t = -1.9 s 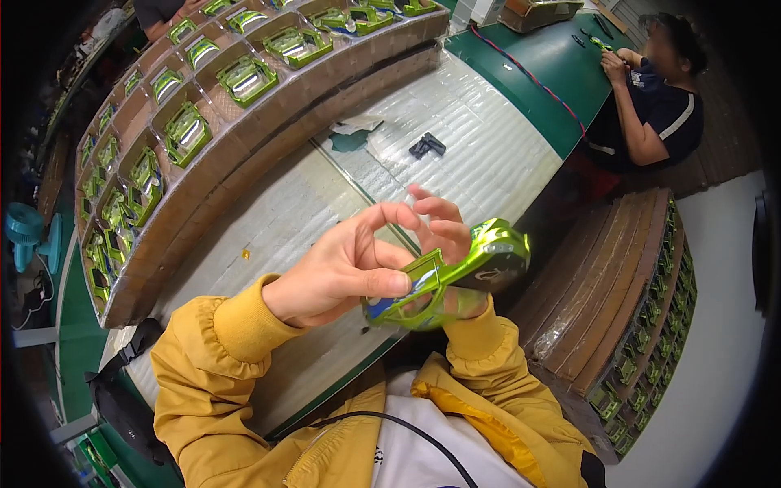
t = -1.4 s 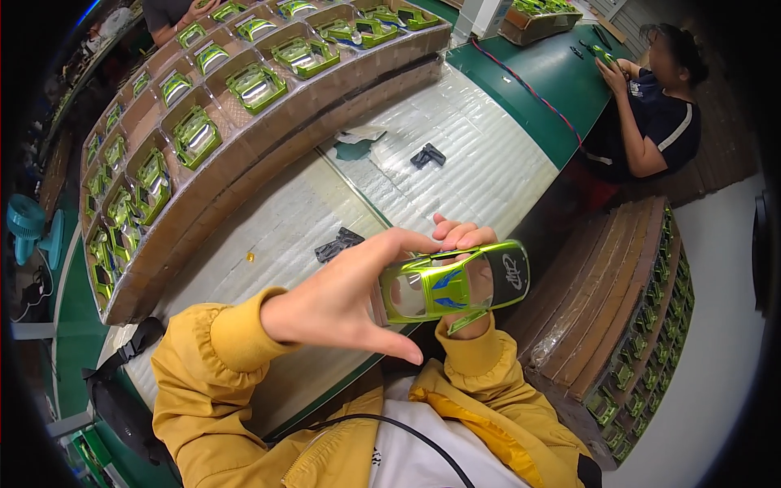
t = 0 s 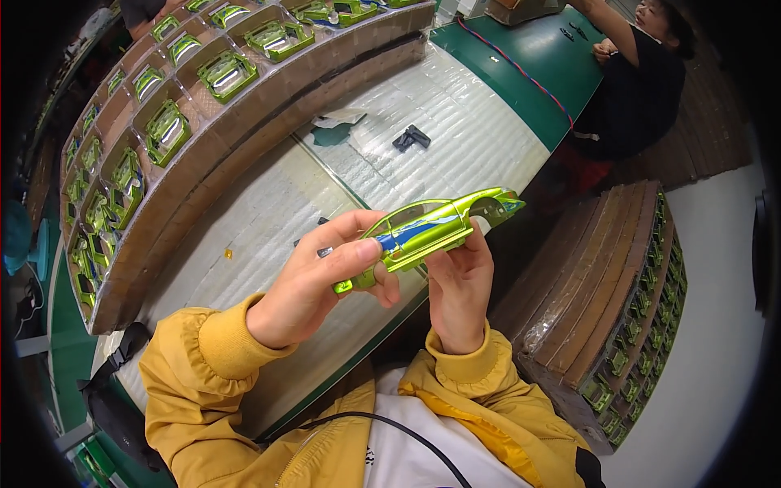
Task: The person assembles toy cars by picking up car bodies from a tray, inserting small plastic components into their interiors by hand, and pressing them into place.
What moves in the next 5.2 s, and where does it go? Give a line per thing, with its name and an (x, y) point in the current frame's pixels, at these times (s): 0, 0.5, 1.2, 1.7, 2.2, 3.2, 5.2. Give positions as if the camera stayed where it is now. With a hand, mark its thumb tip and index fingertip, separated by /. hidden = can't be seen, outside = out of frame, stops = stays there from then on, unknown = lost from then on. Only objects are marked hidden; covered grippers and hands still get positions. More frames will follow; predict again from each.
green toy car body: (425, 237) (429, 256) (456, 303) (461, 323) (454, 305) (421, 245) (414, 260)
left hand: (375, 241)/(399, 229) (406, 297)/(387, 216) (422, 344)/(428, 270) (430, 358)/(426, 299) (425, 358)/(407, 282) (403, 292)/(373, 223) (383, 313)/(396, 293)
right hand: (426, 248)/(441, 219) (421, 244)/(428, 216) (453, 291)/(455, 245) (435, 308)/(470, 283) (473, 273)/(471, 243) (485, 253)/(455, 207) (384, 310)/(444, 240)

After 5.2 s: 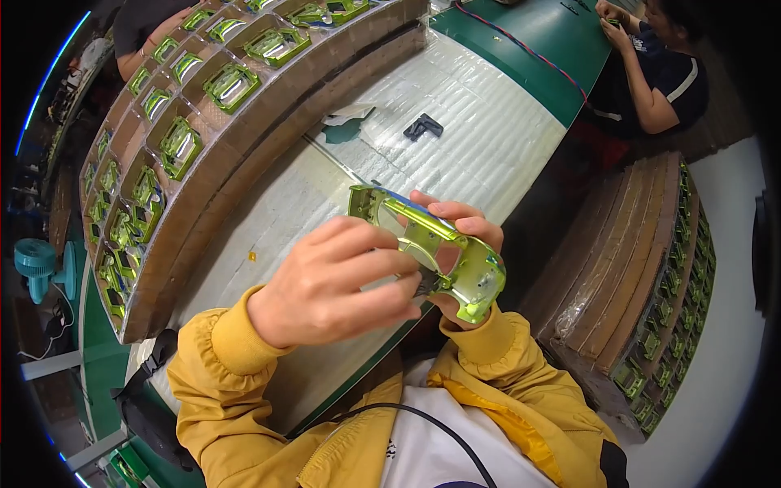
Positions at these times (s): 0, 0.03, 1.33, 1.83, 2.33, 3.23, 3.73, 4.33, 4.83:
green toy car body: (430, 248) (431, 248) (409, 250) (405, 260) (338, 283) (346, 278) (346, 272) (343, 278) (354, 288)
small black plastic insert: (422, 281) (425, 282) (406, 224) (398, 234) hidden hidden hidden hidden hidden
left hand: (404, 304)/(414, 282) (401, 305)/(414, 279) (383, 236)/(385, 224) (388, 243)/(388, 209) (374, 269)/(371, 234) (380, 253)/(378, 235) (375, 251)/(374, 232) (382, 261)/(385, 239) (391, 263)/(386, 245)
right hand: (404, 300)/(458, 226) (410, 296)/(461, 225) (379, 302)/(418, 217) (364, 303)/(414, 231) (424, 262)/(433, 191) (400, 248)/(407, 233) (397, 242)/(402, 229) (391, 255)/(402, 240) (385, 262)/(406, 248)

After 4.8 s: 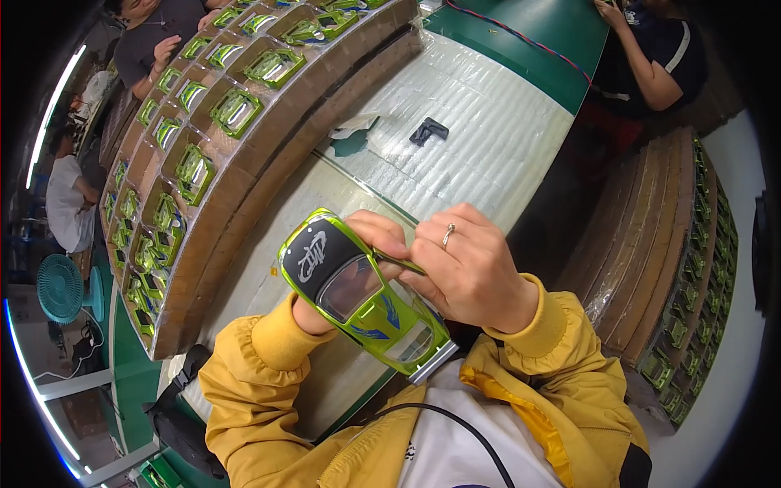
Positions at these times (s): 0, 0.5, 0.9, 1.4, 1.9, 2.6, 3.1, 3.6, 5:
green toy car body: (364, 296) (342, 303) (332, 289) (339, 291) (347, 307) (328, 297) (345, 317) (342, 306) (370, 219)
left hand: (398, 271)/(390, 253) (374, 272)/(374, 250) (346, 249)/(362, 224) (363, 253)/(362, 231) (378, 282)/(373, 263) (341, 257)/(364, 236) (377, 271)/(389, 251) (390, 293)/(390, 271) (366, 222)/(353, 205)
right hand: (392, 269)/(411, 255) (379, 275)/(406, 268) (367, 263)/(377, 241) (370, 255)/(392, 242) (375, 280)/(406, 277) (365, 271)/(388, 263) (391, 262)/(410, 270) (392, 283)/(407, 269) (383, 285)/(404, 172)

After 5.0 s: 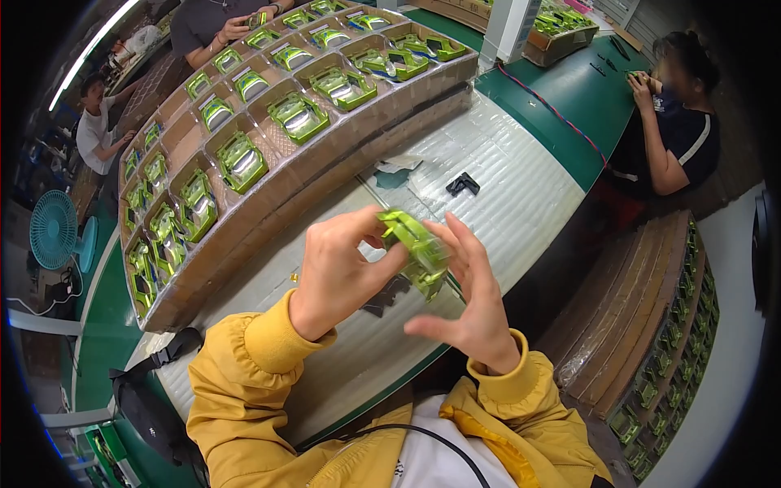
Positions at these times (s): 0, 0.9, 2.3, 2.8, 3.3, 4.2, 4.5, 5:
green toy car body: (412, 250) (397, 271) (470, 305) (488, 341) (490, 344) (455, 268) (457, 271) (456, 277)
left hand: (408, 252)/(400, 235) (384, 264)/(399, 219) (445, 342)/(450, 268) (434, 379)/(466, 312) (447, 386)/(463, 320) (395, 274)/(421, 241) (395, 287)/(412, 237) (393, 307)/(409, 236)
right hand: (416, 310)/(451, 216) (429, 325)/(510, 239) (476, 291)/(478, 266) (505, 309)/(501, 314) (494, 305)/(495, 317) (459, 290)/(483, 254) (455, 287)/(476, 250) (451, 286)/(474, 248)

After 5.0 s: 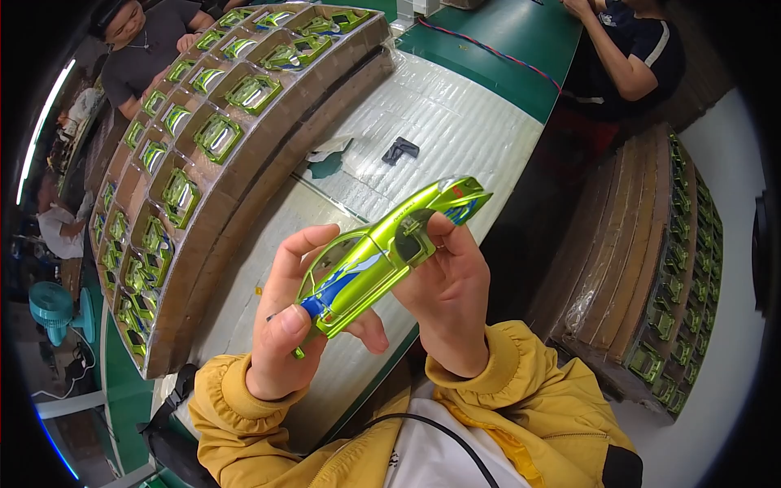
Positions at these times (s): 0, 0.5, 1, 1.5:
green toy car body: (384, 259) (383, 269) (381, 275) (375, 281)
left hand: (303, 312)/(333, 226) (298, 324)/(313, 231) (284, 335)/(316, 240) (287, 355)/(297, 242)
right hand: (383, 269)/(402, 221) (385, 267)/(386, 224) (375, 275)/(391, 242) (376, 283)/(385, 234)

